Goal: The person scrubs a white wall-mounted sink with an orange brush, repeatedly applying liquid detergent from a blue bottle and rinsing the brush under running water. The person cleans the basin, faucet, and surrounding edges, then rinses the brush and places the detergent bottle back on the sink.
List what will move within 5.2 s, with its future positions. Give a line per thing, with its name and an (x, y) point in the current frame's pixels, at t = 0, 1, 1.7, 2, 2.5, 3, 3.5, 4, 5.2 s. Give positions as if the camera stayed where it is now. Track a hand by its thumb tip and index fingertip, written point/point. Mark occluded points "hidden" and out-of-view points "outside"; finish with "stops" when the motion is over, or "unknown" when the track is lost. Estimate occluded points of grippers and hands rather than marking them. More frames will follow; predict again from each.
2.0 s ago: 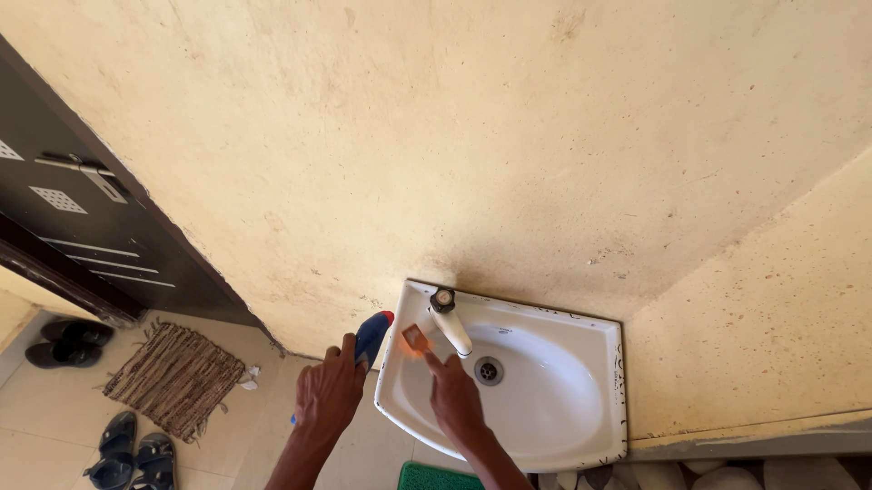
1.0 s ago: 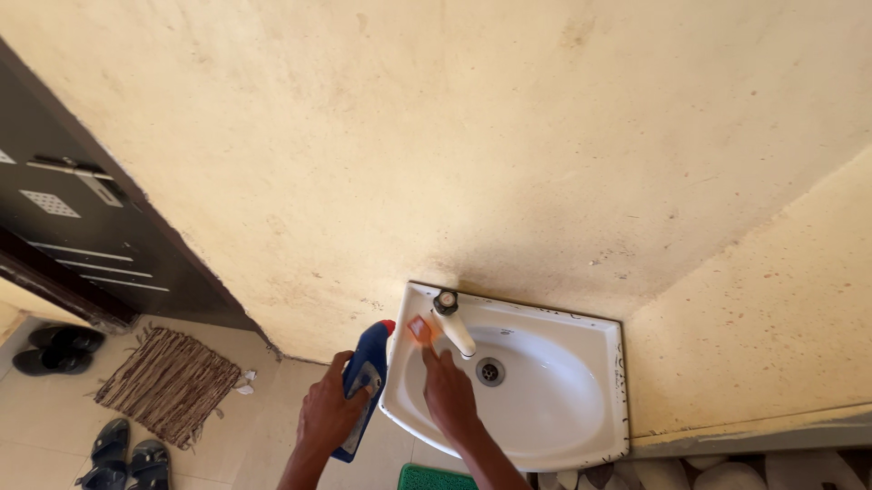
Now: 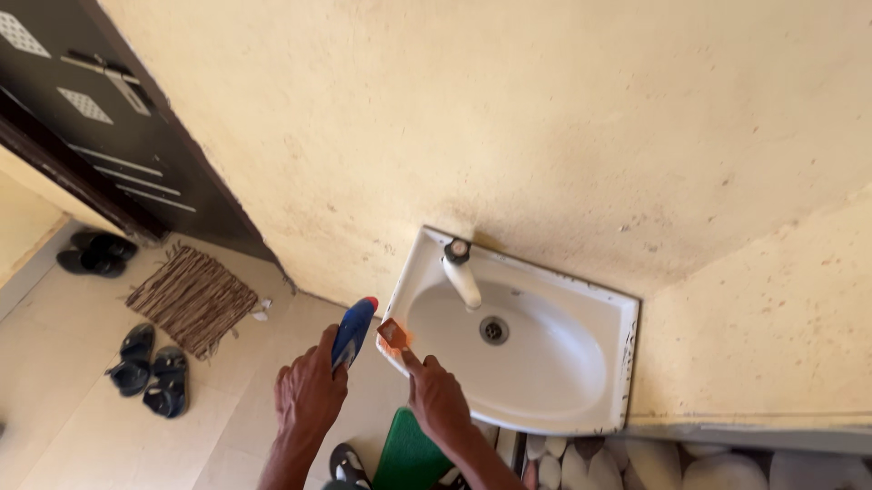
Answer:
blue detergent bottle with red cap: (346, 343) (351, 368) (351, 369) (355, 367) (363, 377) (335, 372) (334, 369) (341, 366) (352, 355)
orange scrub brush: (399, 342) (408, 347) (447, 370) (414, 361) (474, 398) (395, 356) (419, 364) (437, 383) (423, 335)
left hand: (341, 367)/(332, 330) (335, 393)/(338, 350) (333, 399)/(336, 353) (335, 395)/(339, 351) (344, 404)/(348, 361) (317, 393)/(322, 363) (317, 391)/(318, 365) (330, 388)/(327, 357) (342, 383)/(333, 345)
right hand: (414, 374)/(411, 351) (430, 372)/(421, 353) (471, 400)/(460, 376) (435, 390)/(429, 364) (499, 421)/(488, 401) (414, 377)/(407, 357) (438, 389)/(428, 368) (456, 415)/(449, 389) (443, 344)/(435, 348)

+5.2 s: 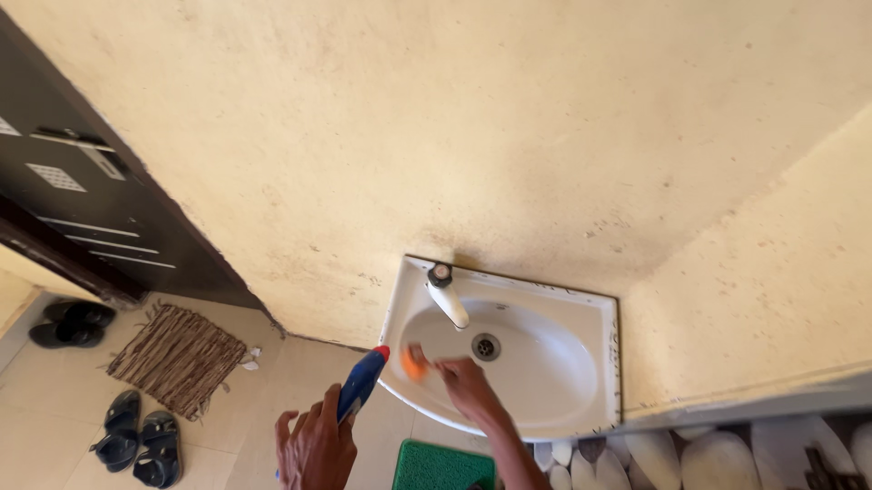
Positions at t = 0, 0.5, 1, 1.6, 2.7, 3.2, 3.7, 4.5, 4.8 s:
blue detergent bottle with red cap: (354, 389) (367, 389) (353, 361) (360, 365) (381, 379) (379, 371) (374, 376) (370, 380) (365, 380)
orange scrub brush: (421, 362) (445, 377) (438, 378) (456, 386) (430, 365) (446, 372) (439, 358) (451, 364) (445, 357)
left hand: (348, 419)/(335, 382) (360, 411)/(350, 377) (344, 385)/(339, 356) (351, 386)/(346, 355) (353, 410)/(369, 368) (367, 394)/(369, 361) (363, 401)/(361, 362) (356, 409)/(357, 368) (351, 408)/(351, 366)
right hand: (441, 367)/(434, 373) (464, 371)/(458, 376) (468, 384)/(459, 382) (480, 385)/(468, 385) (452, 372)/(442, 367) (468, 379)/(460, 377) (461, 368)/(454, 366) (468, 366)/(461, 367) (464, 360)/(457, 358)

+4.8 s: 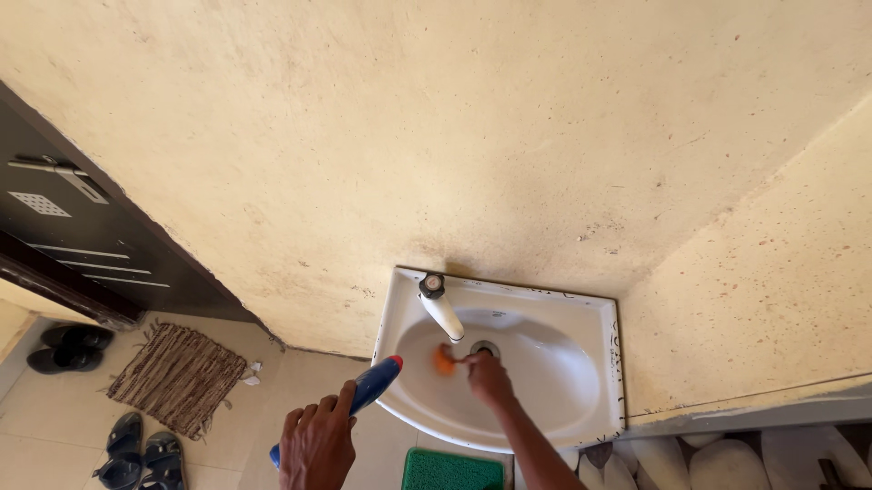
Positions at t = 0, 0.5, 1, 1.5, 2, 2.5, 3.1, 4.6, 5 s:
blue detergent bottle with red cap: (362, 392) (366, 396) (340, 399) (356, 402) (359, 419) (348, 421) (387, 442) (436, 438) (429, 437)
orange scrub brush: (450, 359) (425, 347) (431, 337) (480, 400) (459, 409) (407, 401) (552, 449) (557, 455) (549, 451)
left hand: (349, 422)/(348, 378) (354, 428)/(350, 385) (328, 437)/(320, 394) (344, 440)/(335, 397) (348, 448)/(343, 411) (337, 449)/(332, 413) (370, 471)/(370, 430) (417, 467)/(422, 424) (410, 462)/(416, 420)
right hand: (468, 361)/(461, 360) (451, 365)/(447, 354) (445, 364)/(441, 351) (503, 397)/(497, 396) (487, 417)/(475, 410) (437, 433)/(421, 404) (576, 465)/(563, 444) outside/(576, 472) outside/(563, 454)

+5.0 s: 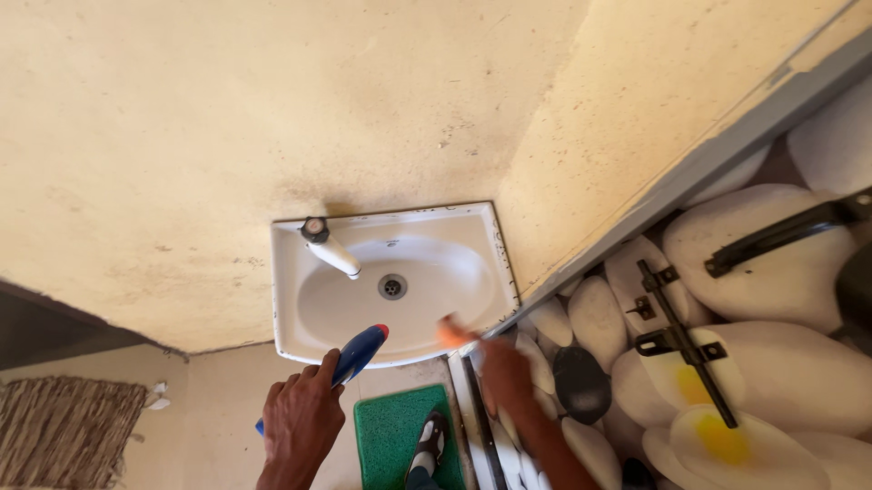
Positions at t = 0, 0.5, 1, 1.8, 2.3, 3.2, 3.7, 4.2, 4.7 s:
blue detergent bottle with red cap: (347, 362) (344, 360) (332, 348) (299, 331) (298, 328) (287, 353) (289, 357) (303, 333) (294, 337)
orange scrub brush: (456, 335) (400, 335) (374, 323) (424, 308) (380, 324) (437, 271) (351, 286) (387, 303) (367, 295)
left hand: (337, 389)/(331, 353) (334, 391)/(327, 356) (329, 377)/(315, 342) (294, 356)/(281, 324) (290, 353)/(284, 322) (282, 385)/(267, 346) (284, 391)/(267, 354) (298, 361)/(283, 328) (288, 365)/(274, 332)
right hand: (485, 356)/(468, 333) (425, 343)/(416, 331) (382, 326)/(382, 325) (426, 306)/(429, 305) (395, 320)/(395, 320) (445, 273)/(447, 275) (366, 306)/(361, 298) (402, 312)/(396, 308) (385, 305)/(380, 298)

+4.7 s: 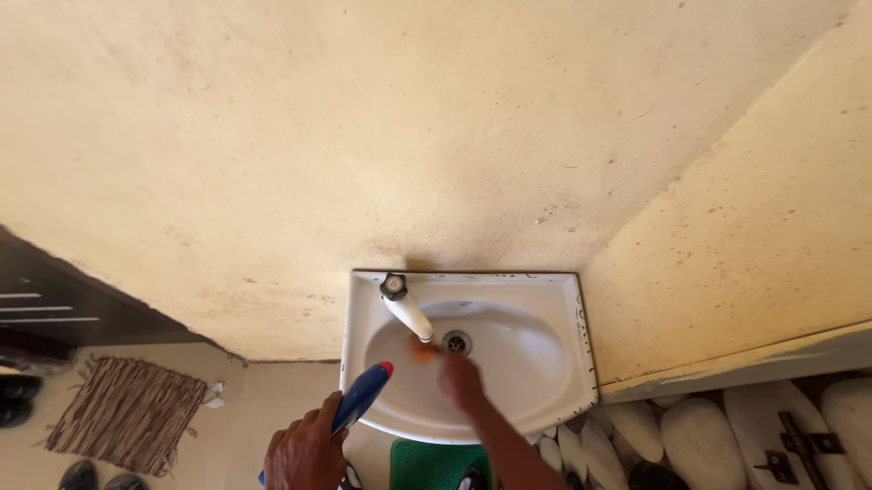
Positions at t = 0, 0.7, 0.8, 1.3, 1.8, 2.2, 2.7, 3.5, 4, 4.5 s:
blue detergent bottle with red cap: (352, 403) (346, 402) (349, 401) (347, 401) (384, 400) (383, 379) (334, 328) (365, 340) (373, 341) (362, 344)
orange scrub brush: (426, 351) (424, 352) (407, 354) (415, 338) (514, 364) (447, 378) (458, 377) (537, 354) (517, 337) (481, 369)
left hand: (342, 434)/(333, 393) (337, 434)/(327, 396) (339, 431)/(330, 390) (338, 435)/(328, 391) (375, 426)/(370, 383) (365, 404)/(370, 372) (324, 347)/(323, 320) (352, 363)/(350, 327) (363, 364)/(358, 330) (353, 371)/(345, 337)
right hand: (444, 367)/(439, 357) (440, 362)/(429, 356) (418, 366)/(415, 369) (430, 347)/(426, 346) (508, 364)/(510, 371) (461, 381)/(468, 385) (477, 384)/(470, 376) (545, 377)/(544, 381) (524, 358)/(522, 357) (490, 379)/(495, 378)

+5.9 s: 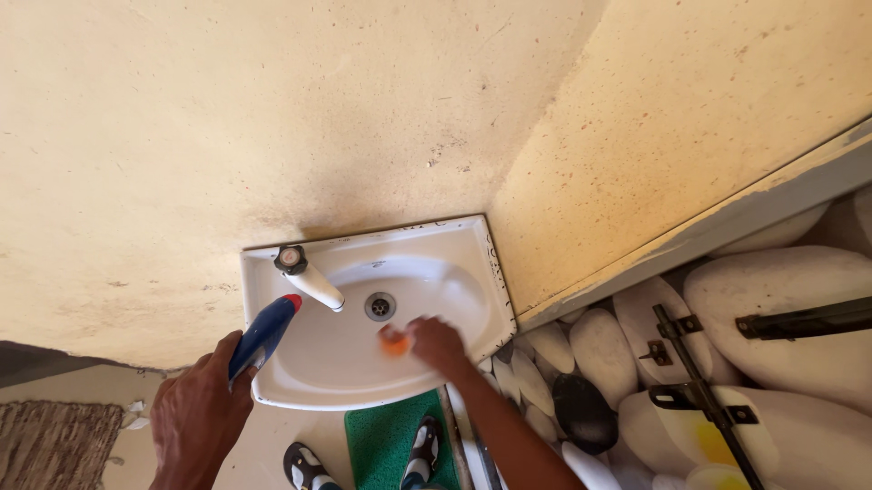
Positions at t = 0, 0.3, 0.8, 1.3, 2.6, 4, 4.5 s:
blue detergent bottle with red cap: (256, 343) (256, 343) (254, 345) (270, 340) (259, 343) (276, 337) (365, 333)
orange scrub brush: (396, 339) (436, 321) (413, 337) (373, 362) (471, 324) (486, 308) (490, 309)
left hand: (252, 369)/(234, 337) (250, 371)/(233, 337) (249, 369)/(232, 338) (262, 366)/(249, 333) (247, 372)/(233, 339) (269, 365)/(254, 327) (351, 360)/(345, 325)
right hand: (424, 343)/(411, 335) (451, 322)/(448, 314) (408, 330)/(417, 336) (387, 363)/(381, 358) (489, 348)/(470, 331) (504, 326)/(496, 312) (510, 334)/(502, 315)

